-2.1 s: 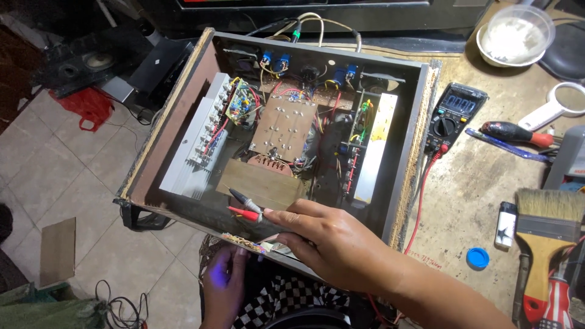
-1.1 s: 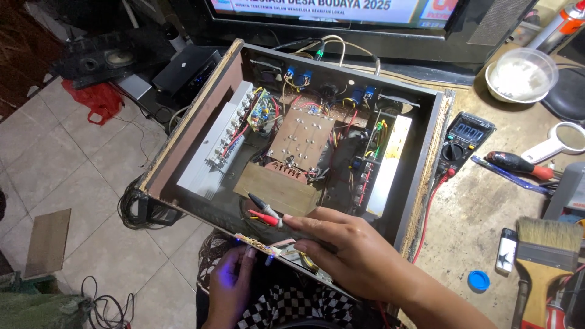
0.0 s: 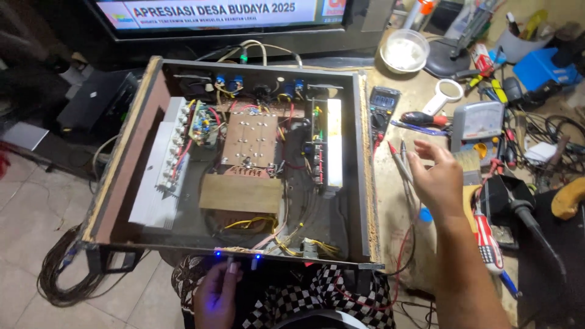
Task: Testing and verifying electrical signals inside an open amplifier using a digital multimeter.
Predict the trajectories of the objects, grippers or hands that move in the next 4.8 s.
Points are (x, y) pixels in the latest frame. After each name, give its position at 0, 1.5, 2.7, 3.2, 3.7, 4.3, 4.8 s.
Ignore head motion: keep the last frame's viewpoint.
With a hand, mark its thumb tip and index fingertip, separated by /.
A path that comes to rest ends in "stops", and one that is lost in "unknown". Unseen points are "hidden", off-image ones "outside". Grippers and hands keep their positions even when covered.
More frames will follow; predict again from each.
left hand: (233, 273)/(237, 268) (128, 176)/(109, 167) (124, 188)/(120, 173) (115, 186)/(117, 174) (121, 182)/(122, 170) (116, 174)/(124, 168) (113, 173)/(120, 166)
right hand: (412, 155)/(416, 144) (307, 64)/(325, 77) (311, 67)/(333, 73) (310, 63)/(327, 71) (304, 62)/(323, 77) (306, 59)/(322, 73) (311, 71)/(318, 91)

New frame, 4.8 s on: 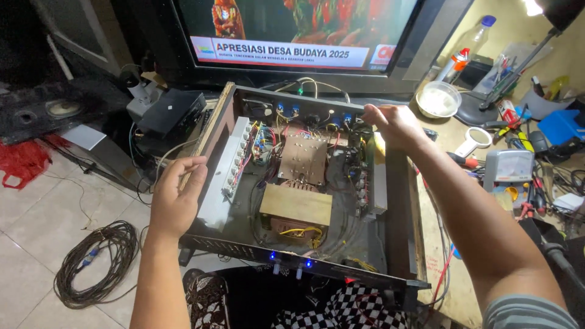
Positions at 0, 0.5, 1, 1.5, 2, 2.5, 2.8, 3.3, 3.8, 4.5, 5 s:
left hand: (205, 166)/(206, 162) (205, 166)/(207, 162) (205, 166)/(208, 161) (250, 127)/(246, 121) (276, 110)/(262, 118) (266, 107)/(257, 111) (219, 113)/(203, 98) (216, 101)/(203, 102) (217, 99)/(205, 112) (216, 102)/(205, 114) (215, 106)/(204, 115)
right hand: (369, 106)/(369, 124) (371, 116)/(370, 129) (370, 118)/(370, 124) (370, 118)/(371, 120) (368, 120)/(371, 127) (367, 126)/(369, 119) (355, 136)/(358, 110) (356, 131)/(365, 110) (357, 132)/(365, 108) (362, 127)/(372, 106) (363, 127)/(372, 108)

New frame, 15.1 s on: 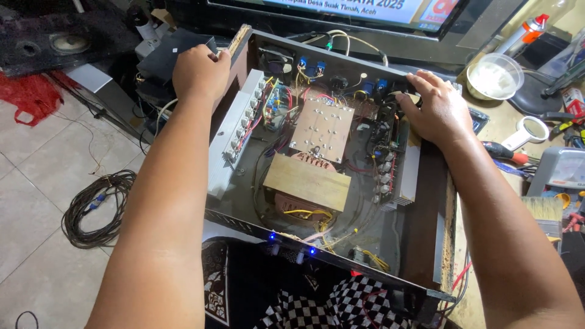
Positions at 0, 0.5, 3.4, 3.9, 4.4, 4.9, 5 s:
left hand: (222, 51)/(214, 68) (239, 54)/(218, 76) (241, 106)/(237, 75) (226, 108)/(208, 82) (221, 106)/(209, 89) stops
right hand: (401, 97)/(410, 77) (406, 105)/(415, 84) (380, 67)/(384, 53) (395, 92)/(404, 76) (395, 90)/(405, 74) stops

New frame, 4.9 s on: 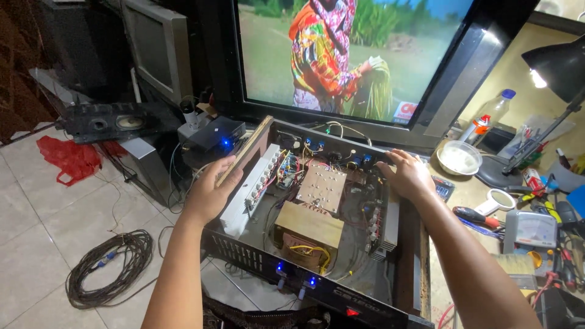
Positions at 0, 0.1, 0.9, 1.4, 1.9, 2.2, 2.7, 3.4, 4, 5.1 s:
left hand: (244, 167)/(236, 157) (244, 167)/(236, 157) (244, 169)/(236, 160) (242, 172)/(234, 161) (237, 174)/(233, 161) (237, 173)/(233, 160) (239, 173)/(235, 160) (238, 172)/(234, 161) (239, 171)/(235, 159) (229, 178)/(230, 169)
right hand: (380, 165)/(387, 153) (380, 165)/(387, 153) (377, 166)/(384, 153) (377, 168)/(384, 155) (378, 168)/(384, 156) (377, 166)/(384, 155) (376, 165)/(385, 155) (377, 164)/(386, 153) (381, 163)/(388, 153) (453, 270)/(459, 255)

